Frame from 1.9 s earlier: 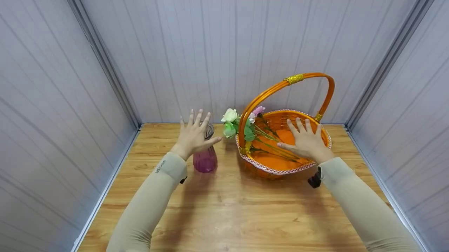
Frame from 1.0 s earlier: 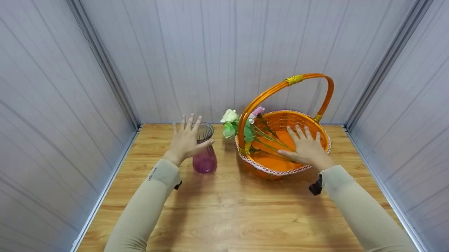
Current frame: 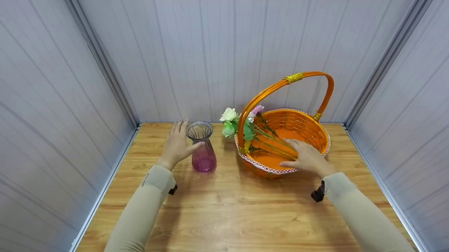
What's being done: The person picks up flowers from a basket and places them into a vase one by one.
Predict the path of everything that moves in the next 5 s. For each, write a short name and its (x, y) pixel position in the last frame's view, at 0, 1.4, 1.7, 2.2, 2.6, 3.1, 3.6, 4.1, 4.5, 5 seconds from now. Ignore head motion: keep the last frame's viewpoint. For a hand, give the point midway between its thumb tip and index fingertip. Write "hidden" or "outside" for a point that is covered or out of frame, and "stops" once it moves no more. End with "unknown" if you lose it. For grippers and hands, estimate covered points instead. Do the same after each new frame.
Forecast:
purple glass vase: (203, 149) (203, 149) (203, 149) (203, 149) (203, 149) (203, 148) (203, 148) (203, 148) (205, 151) (210, 156)
left hand: (193, 129) (189, 138) (189, 139) (191, 140) (195, 144) (199, 147) (200, 149) (201, 150) (203, 153) (208, 158)
right hand: (279, 150) (277, 170) stops

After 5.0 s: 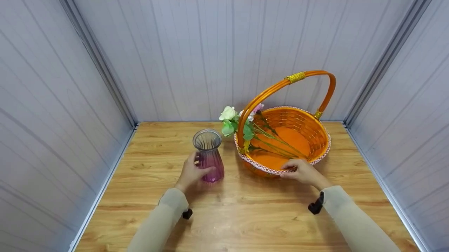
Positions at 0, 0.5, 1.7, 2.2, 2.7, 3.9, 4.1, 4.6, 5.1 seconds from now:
purple glass vase: (210, 157) (218, 162) (239, 178) (243, 181) (244, 181) (250, 183) stops
left hand: (208, 158) (216, 163) (238, 178) (241, 182) (241, 182) (247, 184) stops
right hand: (278, 172) (277, 172) (278, 172) (278, 172) (278, 172) (277, 173) (278, 173) (277, 171) (278, 157)

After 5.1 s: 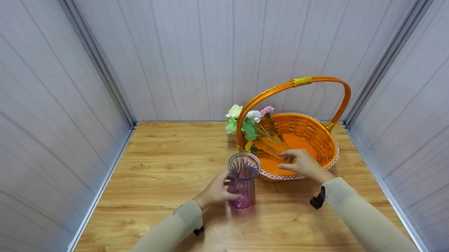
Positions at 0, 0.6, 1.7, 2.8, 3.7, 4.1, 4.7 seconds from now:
white flower with bud: (263, 130) (263, 130) (263, 130) (263, 130) (263, 128) (264, 125) (268, 118)
right hand: (276, 161) (278, 147) (276, 134) (275, 141) (276, 141) (279, 136) (284, 130)

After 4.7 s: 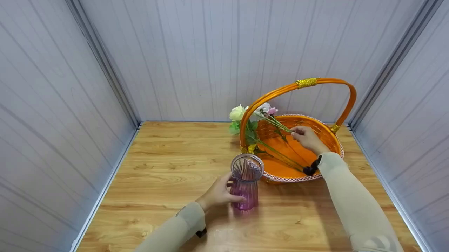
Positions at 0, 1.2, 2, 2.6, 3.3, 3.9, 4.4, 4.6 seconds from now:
white flower with bud: (272, 120) (280, 114) (285, 112) (286, 117) (297, 128) (304, 131) (313, 133) (316, 133)
right hand: (288, 132) (293, 126) (291, 127) (288, 131) (286, 144) (289, 147) (294, 148) (296, 148)

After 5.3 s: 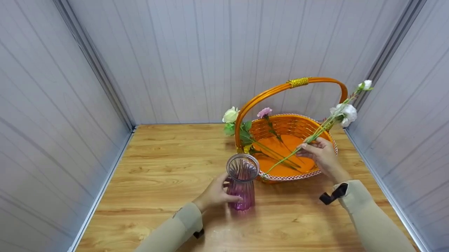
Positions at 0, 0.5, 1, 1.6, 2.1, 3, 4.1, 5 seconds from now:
white flower with bud: (324, 127) (335, 121) (338, 114) (327, 110) (317, 111) (300, 114) (275, 114) (251, 121)
right hand: (300, 143) (311, 134) (315, 124) (303, 124) (293, 127) (276, 137) (257, 140) (247, 146)

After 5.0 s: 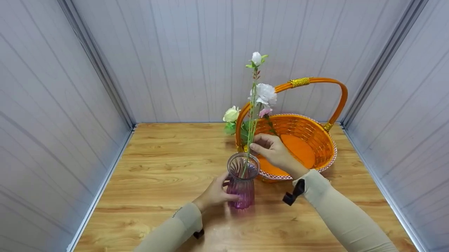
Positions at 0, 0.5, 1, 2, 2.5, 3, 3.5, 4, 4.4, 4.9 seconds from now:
white flower with bud: (253, 120) (245, 125) (241, 132) (236, 141) stops
right hand: (248, 144) (245, 148) (242, 151) (254, 148) (261, 146) (267, 143) (273, 143) (276, 146) (276, 149) (274, 150)

